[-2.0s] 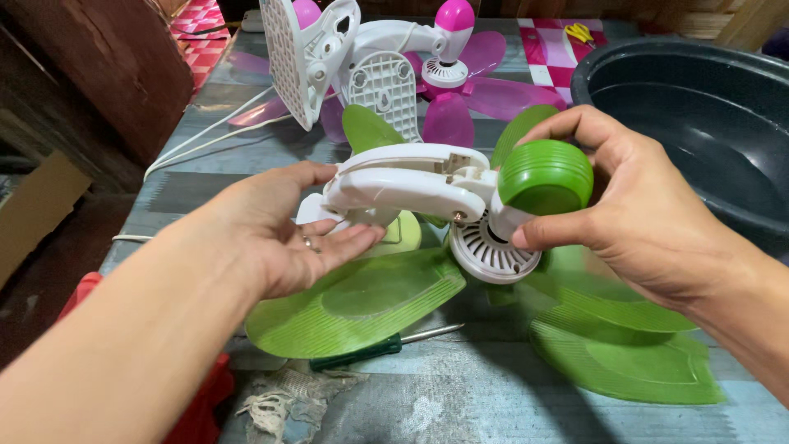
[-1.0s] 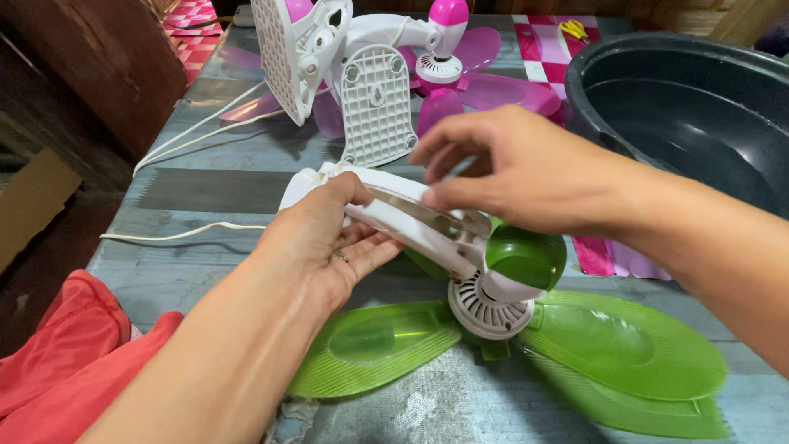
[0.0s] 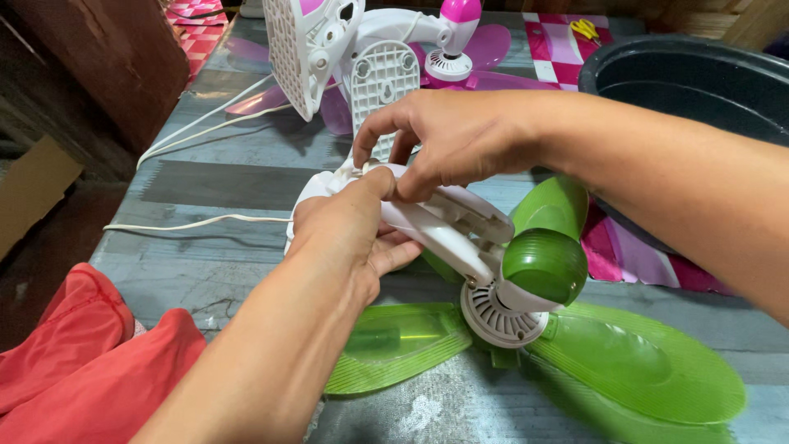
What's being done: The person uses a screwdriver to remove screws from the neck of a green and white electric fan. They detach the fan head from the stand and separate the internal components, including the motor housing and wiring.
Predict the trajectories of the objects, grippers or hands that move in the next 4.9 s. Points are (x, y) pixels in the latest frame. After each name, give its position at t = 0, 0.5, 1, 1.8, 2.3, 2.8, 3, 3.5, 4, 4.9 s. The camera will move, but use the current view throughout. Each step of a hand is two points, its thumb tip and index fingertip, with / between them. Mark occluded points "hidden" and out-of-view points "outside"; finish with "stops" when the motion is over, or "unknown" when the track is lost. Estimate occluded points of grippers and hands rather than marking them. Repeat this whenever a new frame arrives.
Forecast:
green and white fan head with blades: (523, 294) (526, 292) (526, 289) (525, 285) (526, 287) (527, 288) (517, 288) (507, 295) (490, 296) (459, 292)
white fan neck and stand: (425, 222) (428, 220) (429, 217) (431, 214) (431, 216) (429, 216) (423, 214) (420, 216) (405, 203) (380, 200)
left hand: (391, 170)/(383, 183) (395, 172)/(388, 186) (401, 175)/(386, 185) (414, 185)/(390, 189) (409, 190)/(396, 192) (408, 191)/(400, 186) (400, 182)/(396, 184) (388, 166)/(390, 176) (381, 157)/(382, 165) (343, 157)/(351, 166)
right hand: (412, 203)/(361, 172) (413, 199)/(363, 163) (395, 166)/(367, 159) (385, 179)/(369, 173) (394, 181)/(366, 171) (406, 184)/(404, 180) (412, 177)/(405, 176) (428, 185)/(408, 176) (430, 211)/(413, 184) (394, 151)/(388, 159)

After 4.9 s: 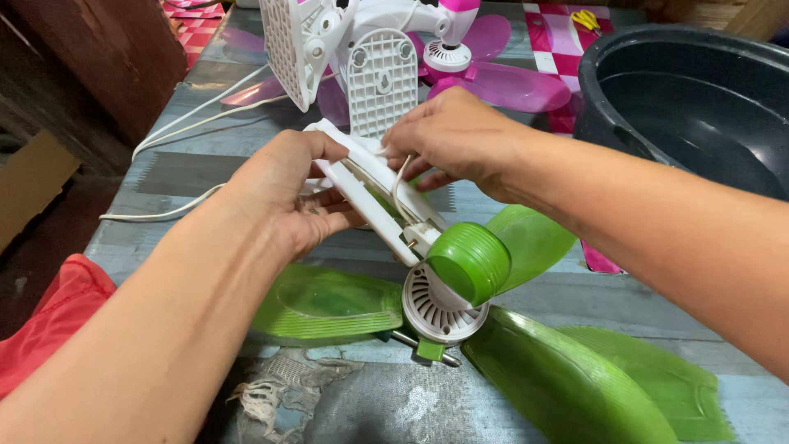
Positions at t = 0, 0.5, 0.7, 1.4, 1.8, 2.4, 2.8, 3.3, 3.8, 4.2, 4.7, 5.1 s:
green and white fan head with blades: (454, 286) (455, 295) (445, 288) (438, 273) (453, 264) (466, 241) (467, 245) (464, 233) (471, 229) stops
white fan neck and stand: (374, 195) (374, 198) (373, 188) (363, 173) (375, 174) (380, 166) (384, 170) (370, 153) (371, 155) (372, 157) stops
left hand: (336, 151)/(345, 161) (341, 151)/(347, 155) (346, 135)/(347, 143) (334, 131)/(336, 131) (338, 135)/(347, 149) (332, 138)/(352, 143) (338, 141)/(353, 148) (428, 169)/(419, 180) (404, 180)/(401, 191) (416, 210)/(398, 201) (390, 201)/(404, 221) (401, 164)/(407, 184)
right hand: (387, 145)/(382, 153) (404, 205)/(408, 221) (411, 203)/(402, 199) (401, 237)/(388, 222) (425, 229)/(403, 198) (453, 204)/(435, 171) (449, 197)/(455, 175) (439, 169)/(447, 162) (436, 162)/(450, 161) (434, 164)/(446, 161) (436, 166)/(449, 165) (439, 175)/(447, 167)

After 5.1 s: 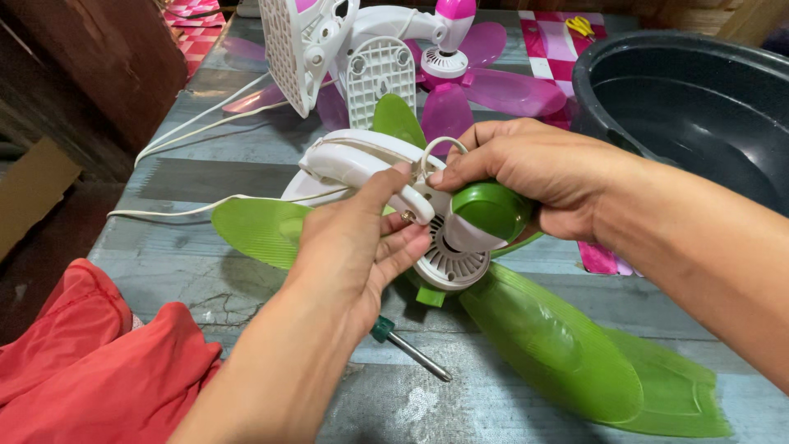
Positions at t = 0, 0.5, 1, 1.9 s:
green and white fan head with blades: (469, 234) (466, 238) (489, 256) (547, 251)
white fan neck and stand: (367, 163) (376, 164) (380, 163) (356, 187)
left hand: (398, 165)/(404, 186) (394, 155)/(404, 163) (377, 125)/(387, 153) (332, 141)/(361, 174)
right hand: (436, 176)/(443, 169) (445, 177)/(438, 141) (460, 205)/(450, 193) (502, 191)/(491, 187)

